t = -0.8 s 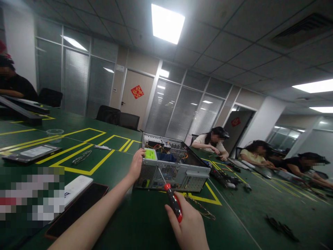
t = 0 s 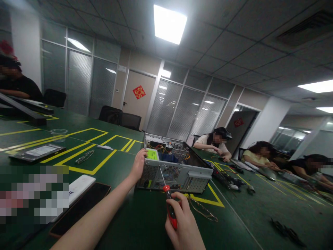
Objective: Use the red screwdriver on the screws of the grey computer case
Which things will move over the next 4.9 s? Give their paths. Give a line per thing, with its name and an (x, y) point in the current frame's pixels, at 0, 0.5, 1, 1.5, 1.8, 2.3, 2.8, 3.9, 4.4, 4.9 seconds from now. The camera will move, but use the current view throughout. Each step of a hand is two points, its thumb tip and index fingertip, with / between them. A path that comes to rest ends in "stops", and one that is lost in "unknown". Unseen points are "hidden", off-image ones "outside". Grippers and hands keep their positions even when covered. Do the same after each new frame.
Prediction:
red and black screwdriver: (168, 194) (174, 190) (176, 192) (150, 212) (153, 209) (153, 209) (153, 209) (145, 215) (139, 216) (140, 215)
right hand: (171, 213)/(164, 201) (179, 199)/(177, 195) (179, 200)/(180, 207) (156, 219)/(153, 223) (158, 213)/(155, 219) (157, 213)/(154, 219) (156, 214)/(154, 218) (146, 212)/(139, 225) (139, 216)/(129, 227) (137, 217)/(137, 226)

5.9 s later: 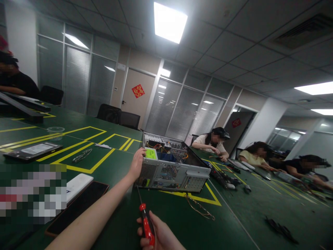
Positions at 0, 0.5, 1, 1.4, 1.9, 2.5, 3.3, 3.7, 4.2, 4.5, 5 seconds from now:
red and black screwdriver: (144, 212) (142, 212) (143, 212) (142, 213) (141, 212) (141, 214) (146, 218) (149, 217) (149, 217) (148, 216) (149, 214)
right hand: (150, 211)/(138, 223) (148, 216)/(137, 227) (145, 218)/(138, 231) (145, 216)/(135, 225) (140, 216)/(141, 222) (140, 217)/(138, 223) (144, 222)/(143, 228) (146, 220)/(144, 227) (147, 219)/(145, 224) (143, 218)/(143, 225) (146, 223)/(144, 224)

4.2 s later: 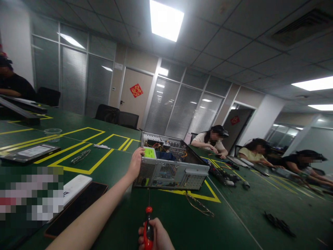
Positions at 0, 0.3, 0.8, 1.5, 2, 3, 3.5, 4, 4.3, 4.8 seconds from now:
red and black screwdriver: (149, 215) (148, 215) (149, 213) (151, 210) (143, 212) (148, 209) (145, 211) (150, 210) (146, 212) (151, 195)
right hand: (147, 218)/(145, 223) (143, 217)/(143, 224) (146, 221)/(144, 222) (141, 223)/(147, 221) (140, 234)/(139, 221) (142, 218)/(142, 222) (147, 230)/(141, 222) (143, 219)/(146, 227) (142, 234)/(140, 229) (152, 201)/(145, 203)

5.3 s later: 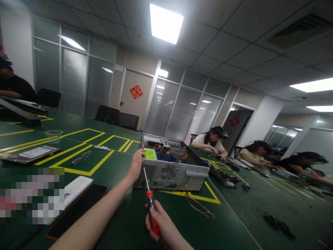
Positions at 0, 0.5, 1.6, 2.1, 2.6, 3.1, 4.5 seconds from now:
right hand: (151, 204)/(145, 206) (153, 218)/(141, 206) (155, 219)/(145, 204) (160, 210)/(149, 203) (158, 214)/(147, 208) (155, 222)/(143, 202) (152, 203)/(146, 203)

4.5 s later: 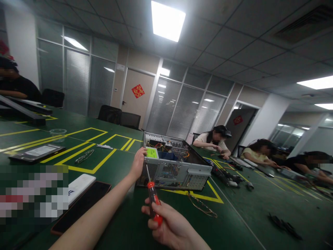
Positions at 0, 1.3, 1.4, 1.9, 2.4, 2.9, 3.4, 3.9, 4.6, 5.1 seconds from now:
red and black screwdriver: (151, 190) (145, 208) (145, 209) (145, 209) (149, 211) (156, 212) (159, 211) stops
right hand: (154, 201)/(148, 201) (139, 225)/(133, 227) (138, 226)/(132, 230) (139, 225)/(132, 230) (142, 224)/(140, 229) (158, 213)/(150, 226) (159, 213)/(158, 222) (160, 210)/(158, 223) (158, 214)/(153, 221) (160, 213)/(156, 222)

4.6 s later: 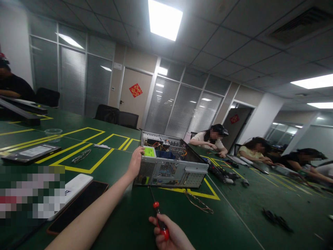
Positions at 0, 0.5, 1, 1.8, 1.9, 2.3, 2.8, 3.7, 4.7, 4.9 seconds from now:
red and black screwdriver: (157, 209) (157, 209) (156, 210) (155, 211) (155, 211) (152, 212) (151, 196) (151, 188) (146, 187) (148, 187)
right hand: (156, 212)/(151, 219) (158, 210)/(154, 220) (157, 209)/(153, 218) (156, 212)/(153, 218) (157, 211)/(153, 218) (153, 213)/(149, 223) (151, 199)/(147, 206) (153, 189)/(150, 195) (148, 188)/(140, 191) (149, 188)/(146, 192)

